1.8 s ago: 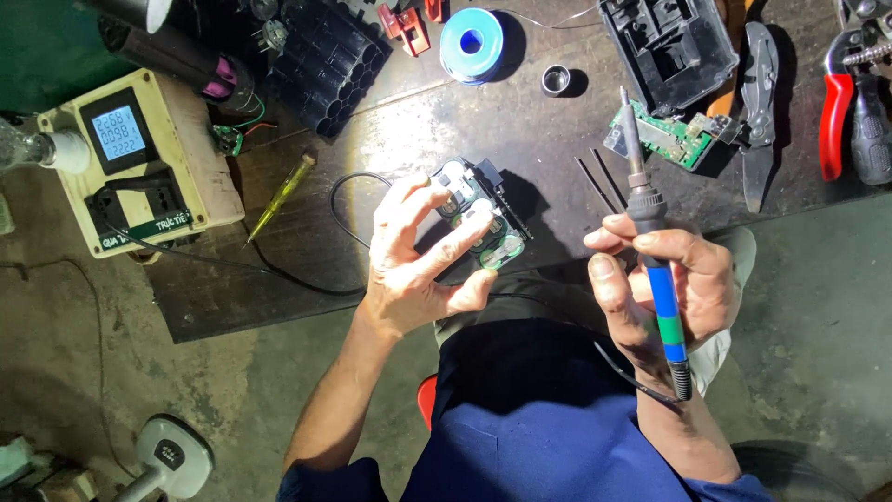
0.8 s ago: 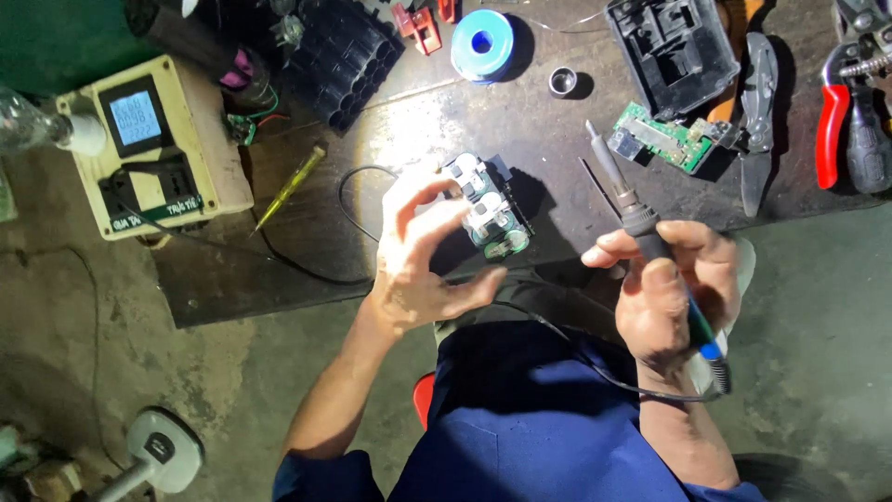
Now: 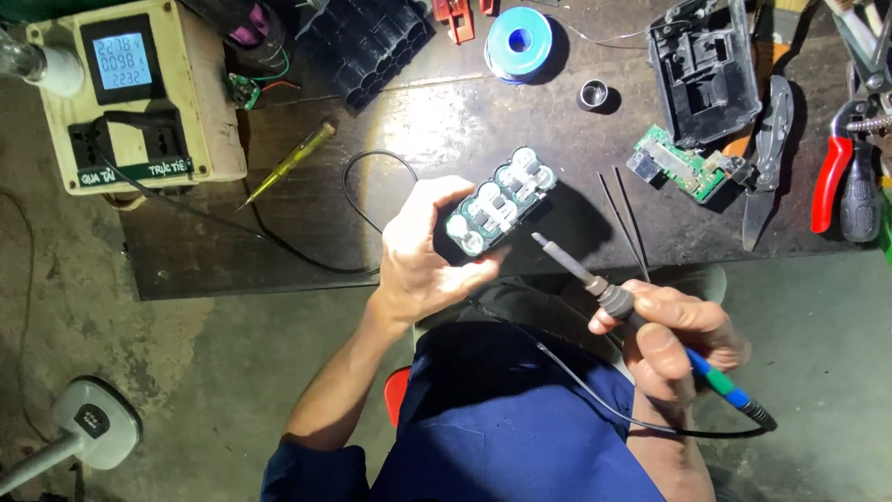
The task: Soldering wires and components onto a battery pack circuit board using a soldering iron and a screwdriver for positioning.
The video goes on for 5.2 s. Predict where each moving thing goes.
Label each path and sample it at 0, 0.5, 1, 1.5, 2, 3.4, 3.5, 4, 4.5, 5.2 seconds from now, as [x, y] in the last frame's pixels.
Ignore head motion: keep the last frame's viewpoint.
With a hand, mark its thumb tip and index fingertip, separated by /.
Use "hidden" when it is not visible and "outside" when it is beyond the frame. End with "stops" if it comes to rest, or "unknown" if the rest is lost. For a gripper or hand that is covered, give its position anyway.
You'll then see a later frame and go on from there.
soldering iron with blue and green handle: [634, 315] [602, 324] [602, 324] [640, 302] [635, 303] [605, 339] [594, 342] [584, 328] [577, 334] [588, 333]
left hand: [500, 250]/[465, 179] [498, 245]/[474, 176] [492, 227]/[478, 178] [489, 208]/[477, 144] [488, 202]/[484, 144] [486, 236]/[486, 183] [486, 238]/[486, 184] [486, 240]/[481, 185] [490, 240]/[482, 185] [483, 255]/[478, 189]
right hand: [654, 329]/[648, 310] [607, 334]/[605, 317] [614, 336]/[613, 317] [634, 311]/[585, 316] [625, 312]/[578, 320] [630, 367]/[628, 332] [599, 358]/[608, 332] [581, 343]/[583, 316] [568, 333]/[577, 323] [582, 334]/[593, 327]

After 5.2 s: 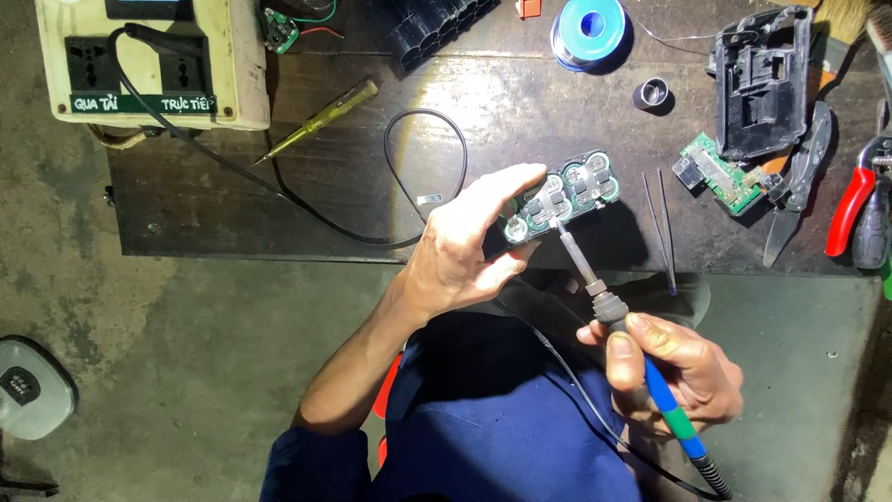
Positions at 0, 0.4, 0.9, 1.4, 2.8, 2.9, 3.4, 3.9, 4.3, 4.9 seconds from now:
soldering iron with blue and green handle: [624, 332] [623, 336] [612, 340] stops
strand of solder wire: [672, 40] [672, 40] [672, 40] [672, 40] [748, 36] [710, 53] [507, 142] [508, 173] stops
left hand: [523, 243]/[535, 173] [523, 241]/[535, 176] [524, 243]/[536, 178] [525, 244]/[534, 177] [687, 26]/[712, 17] [661, 1]/outside [447, 221]/[449, 210] [501, 260]/[496, 252] [478, 256]/[477, 250] [523, 260]/[523, 249]
right hand: [617, 332]/[631, 327] [612, 329]/[627, 327] [601, 328]/[612, 335] stops

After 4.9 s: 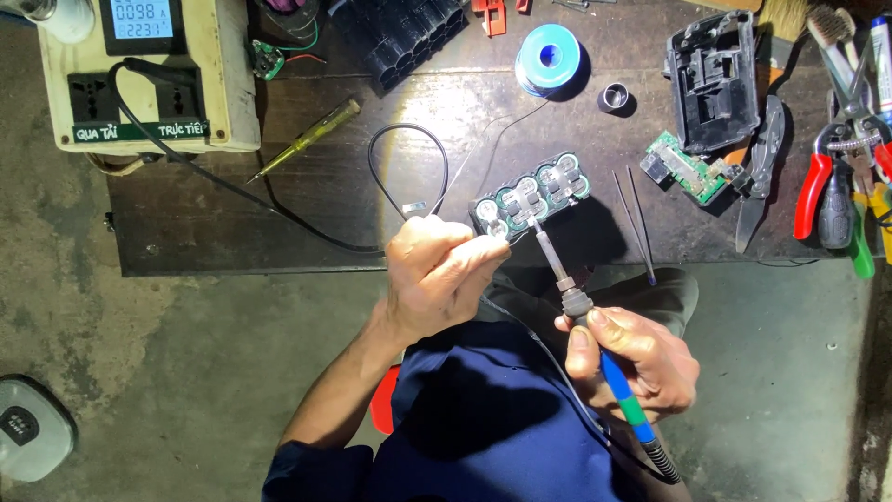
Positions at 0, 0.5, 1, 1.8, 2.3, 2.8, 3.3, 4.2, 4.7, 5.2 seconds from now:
left hand: [501, 254]/[500, 244] [503, 240]/[508, 236] [513, 239]/[511, 234] [510, 238]/[506, 235] [509, 238]/[507, 237] [512, 237]/[507, 241] [511, 235]/[504, 241] [509, 234]/[505, 236] [517, 237]/[511, 236] [518, 239]/[513, 231]
right hand: [584, 319]/[587, 322] [583, 319]/[585, 321] [577, 322]/[586, 322] [586, 321]/[593, 322] [586, 320]/[594, 322] [581, 339]/[585, 344] [589, 319]/[599, 316] stops

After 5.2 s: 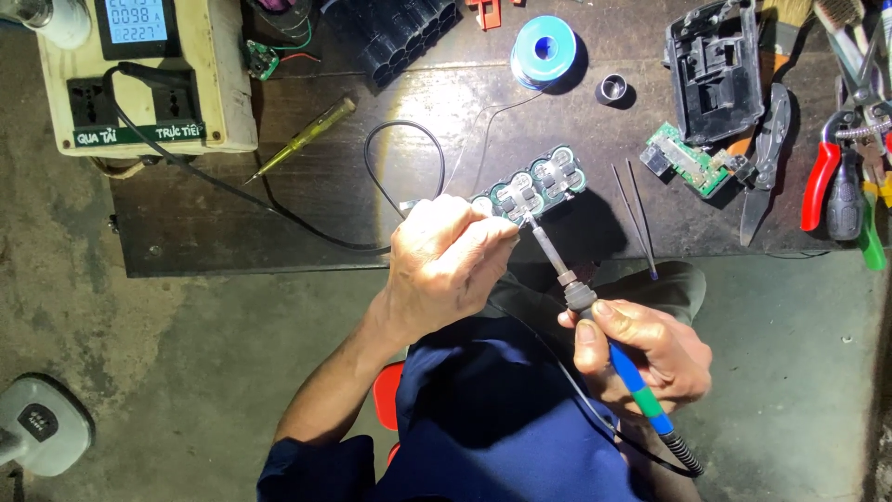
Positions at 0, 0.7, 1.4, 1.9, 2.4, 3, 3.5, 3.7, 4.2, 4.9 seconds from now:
soldering iron with blue and green handle: [595, 321] [597, 320] [600, 319] [598, 319] [601, 317] [623, 320] outside outside outside outside
right hand: [585, 313]/[596, 311] [588, 312]/[596, 309] [590, 312]/[598, 310] [589, 313]/[597, 312] [590, 311]/[599, 309] [608, 327]/[629, 310] outside outside outside outside

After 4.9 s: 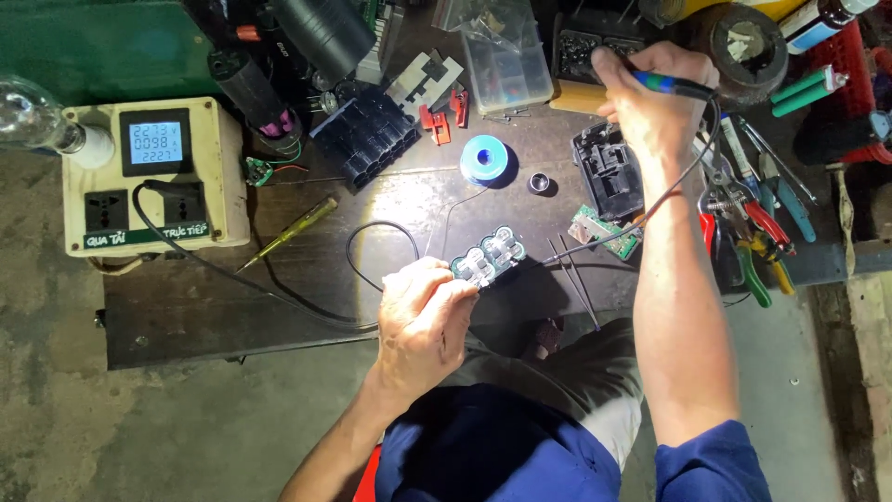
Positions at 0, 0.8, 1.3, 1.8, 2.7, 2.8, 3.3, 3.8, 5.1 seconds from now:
soldering iron with blue and green handle: [631, 75] [625, 314] [596, 339] [588, 344] [580, 345] [579, 345] [576, 347] [570, 352] [567, 358]
strand of solder wire: [446, 224] [447, 221] [447, 224] [449, 224] [448, 225] [447, 225] [447, 224] [449, 222] [432, 200]
left hand: [472, 294]/[469, 289] [471, 290]/[470, 287] [471, 286]/[469, 283] [472, 290]/[479, 281] [473, 290]/[480, 280] [473, 290]/[480, 280] [475, 287]/[481, 280] [479, 286]/[483, 280] [367, 252]/[363, 250]
right hand: [598, 46]/[604, 79] [618, 318]/[629, 306] [583, 333]/[601, 335] [571, 341]/[587, 337] [563, 339]/[577, 335] [562, 339]/[576, 336] [562, 342]/[576, 338] [556, 351]/[570, 347] [570, 342]/[566, 358]

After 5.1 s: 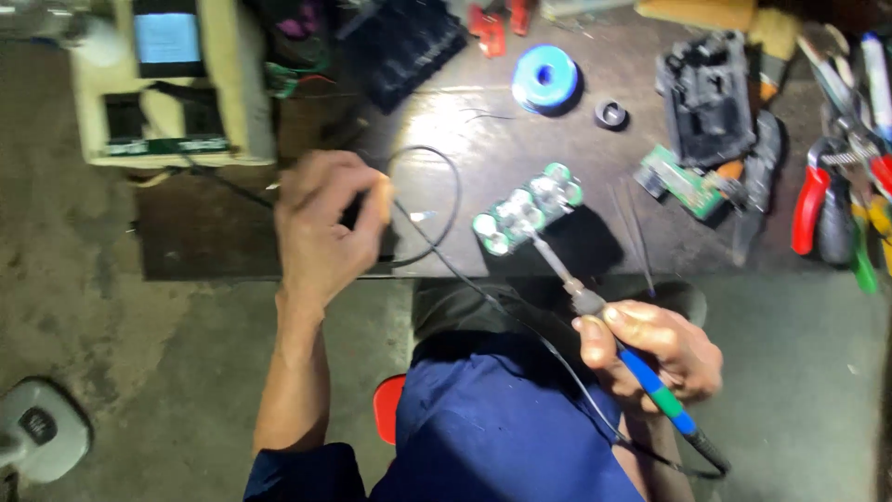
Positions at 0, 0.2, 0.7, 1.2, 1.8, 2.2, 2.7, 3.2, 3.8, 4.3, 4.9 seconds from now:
yellow tester screwdriver: [307, 153] [307, 153] [326, 137] [459, 251] [502, 211] [506, 209] [515, 206] [523, 210] [530, 214] stops
left hand: [391, 190]/[386, 188] [345, 204]/[353, 179] [319, 160]/[304, 151] [485, 263]/[484, 237] [508, 234]/[518, 206] [511, 236]/[520, 210] [514, 232]/[524, 206] [518, 236]/[523, 212] stops
right hand: [613, 312]/[606, 329] [624, 332]/[613, 338] [600, 306]/[600, 333] [584, 317]/[603, 329] [587, 317]/[602, 329] [587, 316]/[603, 328] [603, 310]/[611, 333] [605, 323]/[623, 344] [594, 328]/[612, 334] [606, 315]/[600, 334] [607, 321]/[604, 337]

